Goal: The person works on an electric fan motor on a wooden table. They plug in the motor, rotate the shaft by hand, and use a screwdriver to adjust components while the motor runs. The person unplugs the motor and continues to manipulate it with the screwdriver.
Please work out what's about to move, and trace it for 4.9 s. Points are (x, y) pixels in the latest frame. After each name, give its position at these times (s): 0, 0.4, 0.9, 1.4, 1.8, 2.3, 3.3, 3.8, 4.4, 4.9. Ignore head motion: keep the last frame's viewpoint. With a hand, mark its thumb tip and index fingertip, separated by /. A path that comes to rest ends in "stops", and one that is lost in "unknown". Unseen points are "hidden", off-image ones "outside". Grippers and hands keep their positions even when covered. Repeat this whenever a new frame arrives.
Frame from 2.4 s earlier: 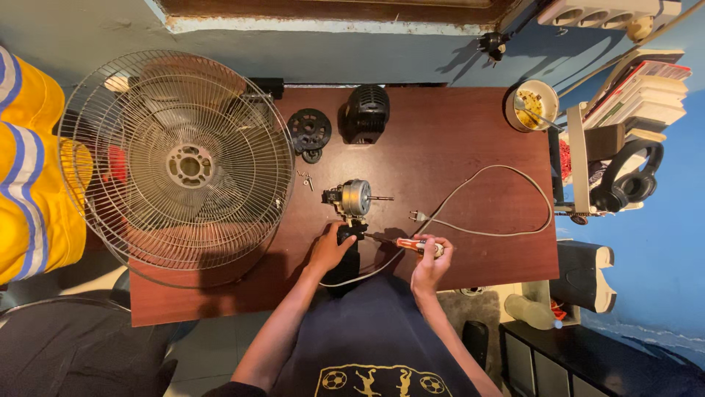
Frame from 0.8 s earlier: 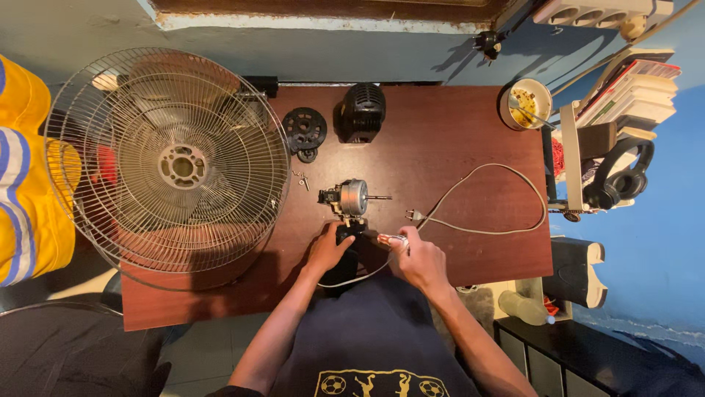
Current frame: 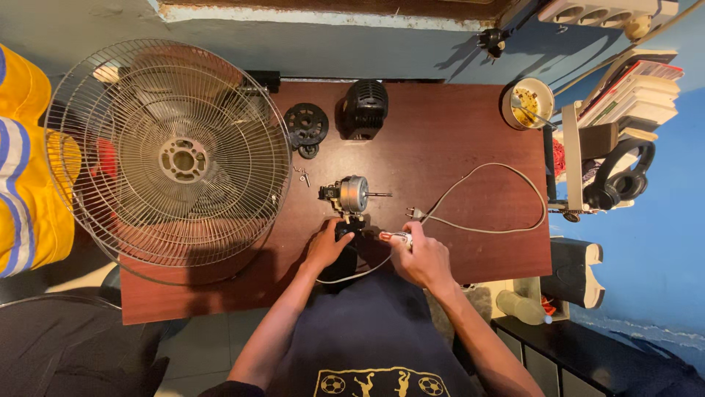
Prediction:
screwdriver with red striped handle: (391, 237) (392, 236) (394, 236) (393, 238) (391, 237) (395, 232) hidden hidden hidden (420, 259)
right hand: (394, 239)/(406, 229) (398, 237)/(408, 227) (400, 238)/(409, 230) (397, 242)/(409, 223) (401, 235)/(411, 220) (404, 236)/(412, 223) (359, 230)/(365, 238) (361, 230)/(366, 237) (374, 234)/(375, 233) (373, 233)/(372, 223)

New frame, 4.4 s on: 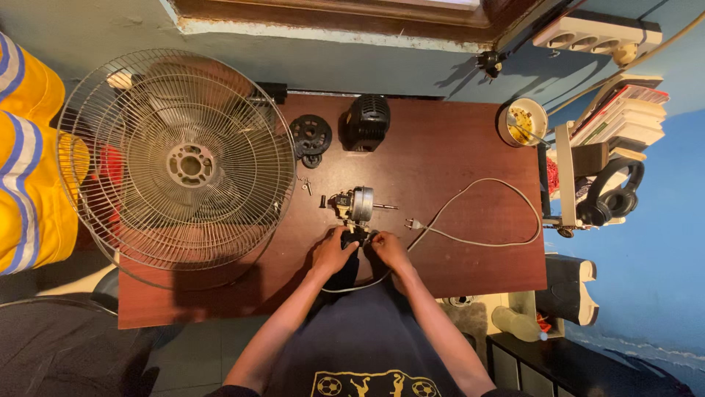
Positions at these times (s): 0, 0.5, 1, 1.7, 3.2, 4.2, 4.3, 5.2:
screwdriver with red striped handle: hidden (419, 269) (419, 269) hidden (438, 242) (436, 223) (436, 215) (453, 226)
left hand: (356, 244)/(346, 230) (356, 244)/(346, 229) (350, 240)/(333, 218) (334, 218)/(333, 215) (359, 241)/(344, 232) (358, 245)/(354, 238) (360, 247)/(353, 239) (361, 251)/(356, 239)
right hand: (374, 244)/(375, 243) (374, 242)/(373, 233) (373, 245)/(376, 240) (354, 231)/(354, 219) (422, 233)/(425, 232) (435, 214)/(432, 215) (437, 209)/(433, 210) (375, 236)/(385, 207)

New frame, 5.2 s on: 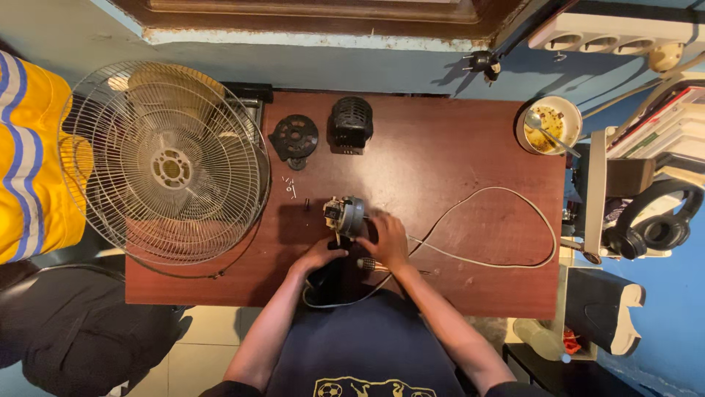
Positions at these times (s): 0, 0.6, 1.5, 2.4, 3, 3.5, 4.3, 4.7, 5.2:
screwdriver with red striped handle: (380, 266) (380, 266) (380, 266) (380, 266) (375, 277) (408, 262) (445, 259) (442, 245) (437, 247)
left hand: (346, 254)/(347, 240) (345, 251)/(347, 243) (346, 249)/(348, 247) (344, 240)/(351, 248) (344, 239)/(352, 249) (353, 249)/(349, 244) (345, 249)/(321, 221) stops
right hand: (357, 242)/(371, 213) (365, 223)/(375, 218) (358, 230)/(354, 228) (378, 226)/(372, 227) (375, 272)/(371, 256) (414, 257)/(424, 241) (464, 238)/(483, 225) (470, 229)/(487, 222) (463, 230)/(481, 225)

